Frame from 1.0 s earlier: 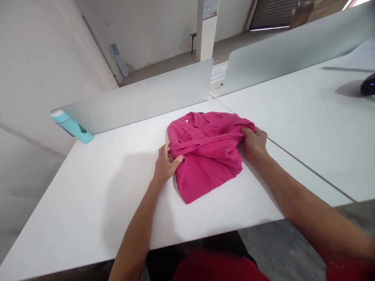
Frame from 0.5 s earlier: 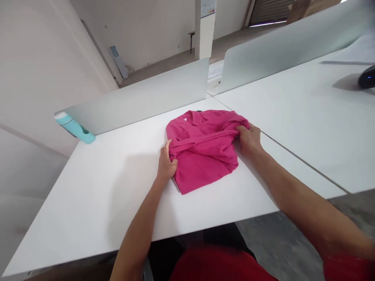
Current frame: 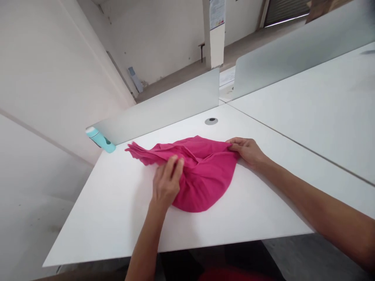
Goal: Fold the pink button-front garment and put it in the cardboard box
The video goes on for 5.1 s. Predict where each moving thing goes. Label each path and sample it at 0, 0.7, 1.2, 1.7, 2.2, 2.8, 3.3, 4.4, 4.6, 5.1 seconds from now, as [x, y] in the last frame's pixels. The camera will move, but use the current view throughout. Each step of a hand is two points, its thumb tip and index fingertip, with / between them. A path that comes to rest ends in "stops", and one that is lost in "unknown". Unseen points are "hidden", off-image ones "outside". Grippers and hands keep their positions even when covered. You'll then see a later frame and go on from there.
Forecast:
pink button-front shirt: [196, 170] [193, 181] [182, 180] [197, 187] [210, 193] [210, 192] [210, 193] [217, 209] [216, 212] [197, 215]
left hand: [175, 170]/[184, 158] [166, 197]/[159, 174] [145, 142]/[160, 129] [161, 195]/[159, 176] [165, 193]/[158, 175] [177, 181]/[169, 169] [154, 189]/[144, 182] [185, 193]/[191, 188] [196, 247]/[205, 242] [86, 258]/[86, 242]
right hand: [225, 147]/[227, 145] [207, 170]/[202, 153] [198, 146]/[195, 147] unknown

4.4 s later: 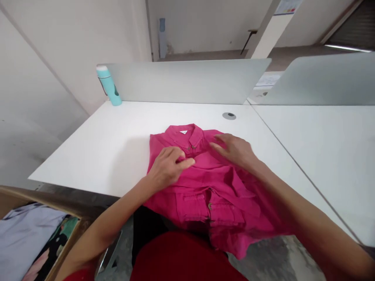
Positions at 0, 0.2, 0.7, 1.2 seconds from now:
pink button-front shirt: [205, 186] [206, 187] [191, 182] [201, 188]
left hand: [186, 163]/[192, 162] [186, 202]/[196, 201] [85, 177]/[89, 164] [146, 146]/[146, 140]
right hand: [212, 145]/[215, 140] [191, 150]/[201, 144] [211, 141]/[213, 145] [250, 142]/[256, 144]

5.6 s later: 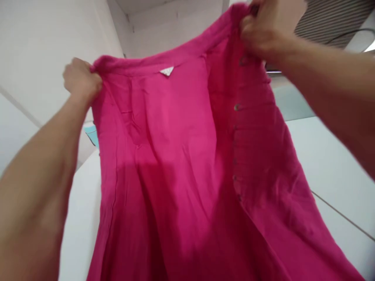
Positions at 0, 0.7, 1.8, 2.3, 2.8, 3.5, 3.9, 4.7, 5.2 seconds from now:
pink button-front shirt: hidden [189, 210] [191, 212] [196, 222] [202, 238] [199, 237] [198, 228] [211, 242] [211, 240]

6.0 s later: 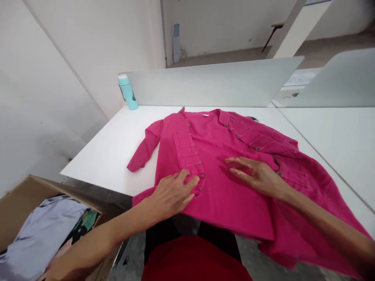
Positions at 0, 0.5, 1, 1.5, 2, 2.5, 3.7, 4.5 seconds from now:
pink button-front shirt: [220, 173] [219, 173] [208, 165] [212, 164] [219, 165] stops
left hand: [193, 194]/[196, 180] [179, 196]/[182, 185] [160, 178]/[167, 177] [178, 208]/[185, 201] [152, 142]/[143, 134] [154, 126]/[153, 124] unknown
right hand: [230, 168]/[222, 161] [200, 130]/[197, 131] [185, 117]/[186, 122] [189, 107]/[189, 110] [196, 118]/[196, 120] [197, 117]/[200, 117] [198, 117]/[198, 120] [196, 118]/[195, 118]

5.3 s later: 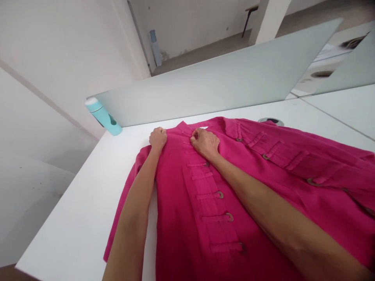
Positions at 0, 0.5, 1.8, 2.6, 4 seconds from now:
pink button-front shirt: [237, 199] [237, 199] [261, 226] [250, 218] [255, 227]
left hand: [163, 131]/[166, 134] [164, 129]/[165, 131] [126, 199]/[126, 194] [114, 201]/[113, 197] [107, 195]/[108, 193]
right hand: [194, 137]/[193, 136] [194, 136]/[194, 133] [177, 192]/[175, 174] stops

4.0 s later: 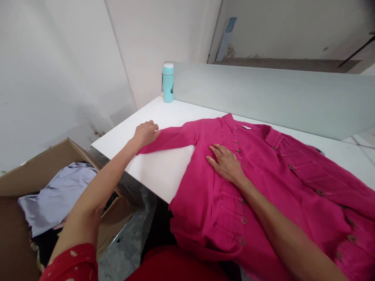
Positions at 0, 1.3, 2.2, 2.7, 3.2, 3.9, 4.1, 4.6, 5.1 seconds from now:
pink button-front shirt: [261, 190] [256, 184] [252, 181] [259, 185] [260, 191] [262, 200] [258, 198] [245, 189] [242, 187]
left hand: [159, 131]/[157, 133] [142, 139]/[140, 138] [139, 132]/[136, 133] [141, 137]/[141, 136] unknown
right hand: [207, 156]/[208, 148] [207, 156]/[208, 148] [207, 157]/[208, 148] [208, 156]/[207, 148] [208, 155]/[209, 146] [264, 154]/[266, 143] [284, 173]/[291, 161] [273, 171]/[284, 163] [270, 165]/[283, 158]

